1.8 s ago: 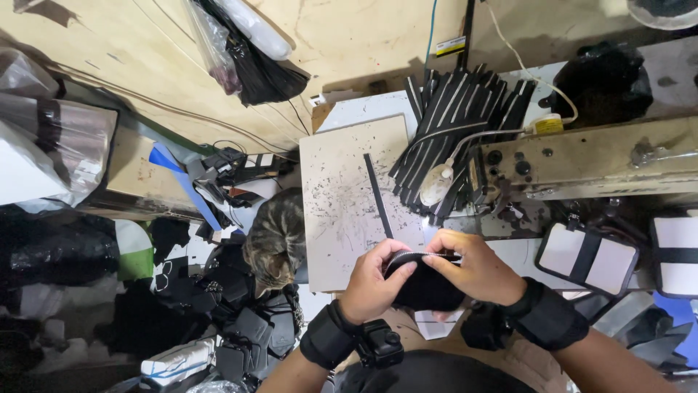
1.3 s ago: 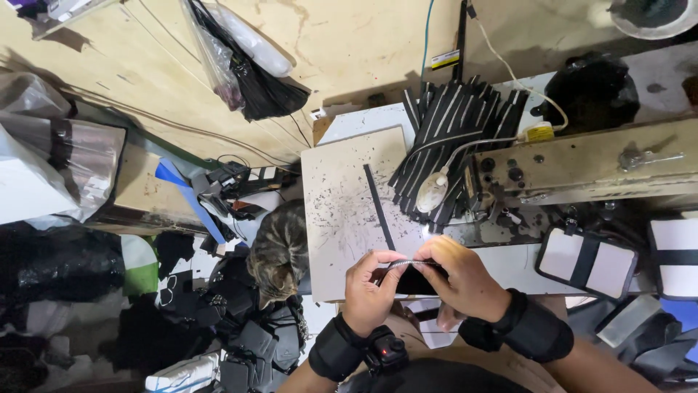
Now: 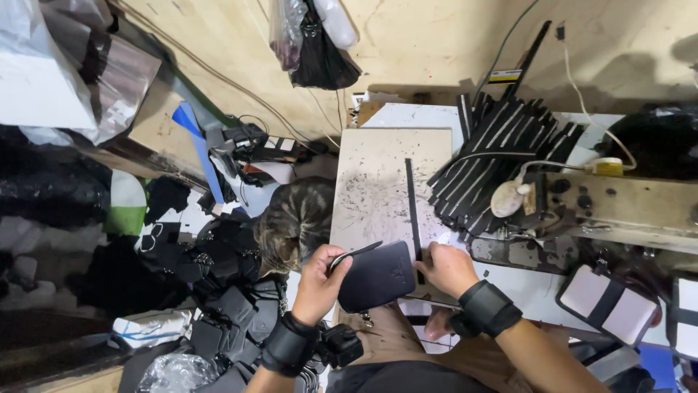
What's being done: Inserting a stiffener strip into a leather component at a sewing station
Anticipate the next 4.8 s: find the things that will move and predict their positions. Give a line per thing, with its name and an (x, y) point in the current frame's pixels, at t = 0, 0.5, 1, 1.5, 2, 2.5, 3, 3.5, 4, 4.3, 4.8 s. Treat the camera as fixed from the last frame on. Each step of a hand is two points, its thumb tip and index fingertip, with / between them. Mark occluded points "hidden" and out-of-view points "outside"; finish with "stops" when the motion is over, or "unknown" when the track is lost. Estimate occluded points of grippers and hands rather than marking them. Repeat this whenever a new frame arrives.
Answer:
black leather wallet piece: (375, 277) (372, 277) (397, 288) (395, 274) (394, 268) (407, 273) (415, 280) (418, 284) (423, 288) (429, 297) (448, 313)
narrow black strip: (414, 221) (423, 224) (427, 233) (413, 223) (451, 241) (440, 266) (436, 271) (437, 263) (434, 265) (434, 267) (468, 278)
left hand: (349, 260)/(345, 255) (352, 257)/(351, 253) (384, 269)/(380, 261) (372, 276)/(384, 278) (383, 269)/(387, 271) (394, 274)/(395, 277) (400, 278)/(401, 281) (400, 278)/(401, 281) (394, 281)/(407, 284) (407, 288)/(418, 288) (447, 310)/(445, 304)
right hand: (417, 264)/(433, 263) (443, 272)/(451, 268) (439, 253)/(444, 246) (431, 240)/(422, 232) (449, 242)/(447, 232) (449, 264)/(443, 260) (450, 269)/(449, 279) (451, 257)/(449, 268) (451, 258)/(448, 268) (451, 261)/(446, 270) (481, 259)/(478, 269)

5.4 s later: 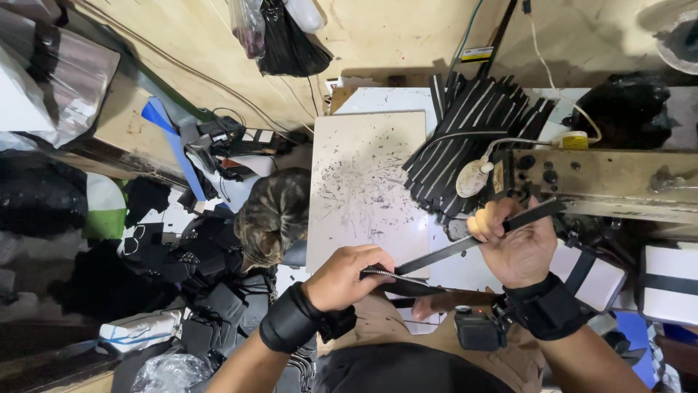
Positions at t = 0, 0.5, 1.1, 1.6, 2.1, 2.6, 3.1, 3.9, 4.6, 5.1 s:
black leather wallet piece: (404, 284) (409, 282) (394, 259) (396, 258) (399, 266) (402, 275) (404, 278) (406, 276) (409, 316) (411, 310)
narrow black strip: (471, 240) (435, 250) (424, 242) (415, 255) (410, 268) (408, 270) (409, 270) (409, 267) (422, 270) (420, 263)
left hand: (390, 279)/(393, 271) (394, 277)/(398, 269) (384, 261)/(388, 261) (380, 268)/(386, 268) (385, 269)/(383, 271) (387, 272)/(381, 278) (386, 272)/(380, 274) (387, 270)/(379, 272) (395, 280)/(412, 277) (412, 286)/(418, 279)
right hand: (534, 200)/(503, 227) (448, 243)/(442, 232) (441, 242)/(432, 237) (432, 260)/(423, 256) (434, 272)/(425, 266) (428, 277)/(423, 274) (429, 272)/(426, 272) (431, 267)/(429, 268) (437, 269)/(433, 269) (435, 263)/(431, 266)

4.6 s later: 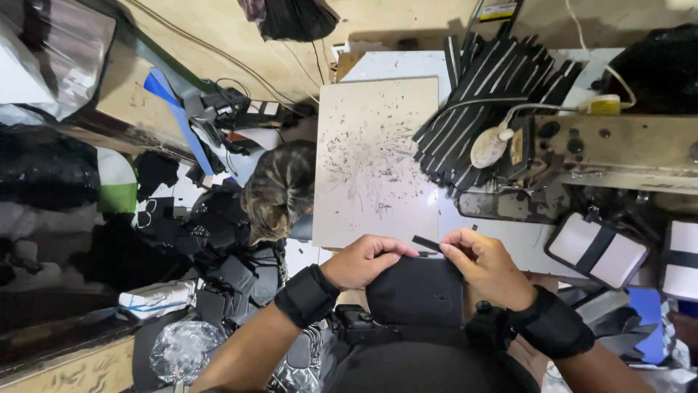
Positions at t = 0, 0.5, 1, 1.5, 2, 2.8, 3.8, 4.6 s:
black leather wallet piece: (414, 290) (416, 285) (426, 275) (428, 274) (428, 273) (433, 277) stops
narrow black strip: (430, 245) (428, 238) (426, 231) (425, 232) (429, 230) (427, 237) (428, 239) (443, 236)
left hand: (401, 254)/(419, 251) (418, 260)/(424, 254) (425, 248)/(430, 242) (425, 246)/(431, 224) (425, 249)/(423, 237) (429, 247)/(432, 234) (431, 248)/(436, 237) (431, 249)/(435, 241)
right hand: (445, 244)/(441, 244) (443, 237)/(439, 241) (441, 230)/(440, 236) (441, 230)/(443, 238) (447, 232)/(446, 237) (442, 235)/(448, 245) (443, 236)/(449, 246) (458, 228)/(467, 240)

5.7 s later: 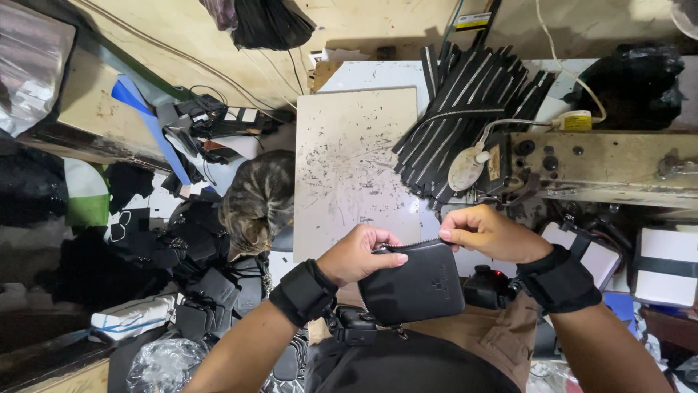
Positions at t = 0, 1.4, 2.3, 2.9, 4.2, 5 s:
black leather wallet piece: (411, 284) (412, 288) (408, 263) (410, 271) (412, 279) (420, 266)
narrow black strip: (425, 243) (415, 251) (413, 211) (416, 222) (421, 220) (429, 221)
left hand: (405, 260)/(408, 252) (406, 263)/(409, 255) (392, 242)/(389, 236) (388, 231)/(393, 237) (411, 241)/(409, 236) (404, 246)/(404, 245)
right hand: (441, 233)/(449, 245) (423, 252)/(434, 259) (430, 232)/(443, 217) (434, 232)/(431, 242) (427, 247)/(429, 255) (438, 239)/(435, 240)

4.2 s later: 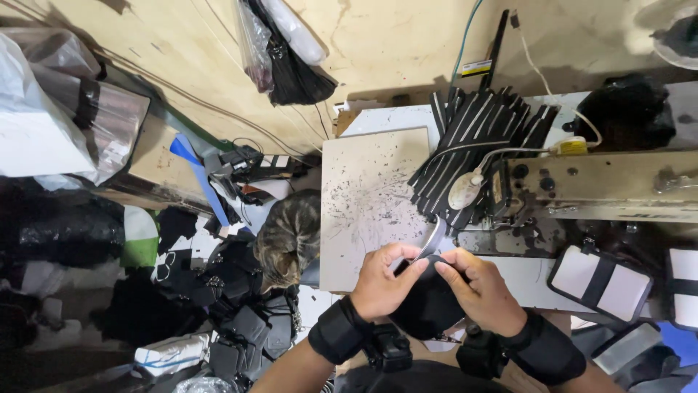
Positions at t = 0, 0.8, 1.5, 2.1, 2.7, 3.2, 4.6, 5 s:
black leather wallet piece: (428, 297) (435, 285) (383, 305) (333, 321) (331, 316) (379, 294) (416, 266) (420, 274)
narrow black strip: (433, 240) (441, 242) (381, 263) (321, 286) (321, 284) (381, 249) (424, 225) (426, 231)
left hand: (424, 260)/(423, 256) (419, 266)/(419, 265) (365, 288)/(362, 289) (311, 315)/(310, 316) (315, 305)/(309, 301) (374, 269)/(373, 266) (416, 244)/(412, 242) (416, 251)/(416, 244)
right hand: (440, 266)/(443, 274) (451, 259)/(449, 260) (398, 277)/(397, 270) (338, 295)/(340, 293) (346, 292)/(340, 293) (391, 273)/(390, 269) (430, 252)/(428, 243) (442, 241)/(445, 243)

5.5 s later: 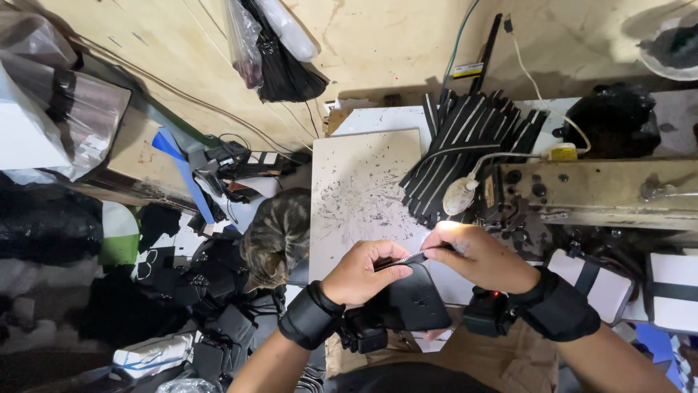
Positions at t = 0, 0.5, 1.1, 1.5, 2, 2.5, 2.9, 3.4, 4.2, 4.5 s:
black leather wallet piece: (412, 293) (407, 281) (408, 273) (407, 269) (405, 263) (408, 267) (411, 275) (415, 277) stops
narrow black strip: (414, 259) (410, 247) (405, 243) (407, 244) (408, 251) (412, 254) (417, 262) (418, 266) stops
left hand: (409, 269)/(412, 263) (402, 257)/(400, 249) (397, 253)/(393, 250) (397, 251)/(395, 251) (401, 255)/(402, 250) (406, 257)/(410, 252) (409, 264)/(412, 258) (410, 268)/(415, 260) stops
right hand: (426, 252)/(426, 252) (427, 245)/(427, 240) (426, 249)/(423, 242) (429, 249)/(423, 244) (426, 256)/(424, 249) (426, 262)/(424, 254) (426, 273)/(421, 260) (425, 273)/(424, 269) stops

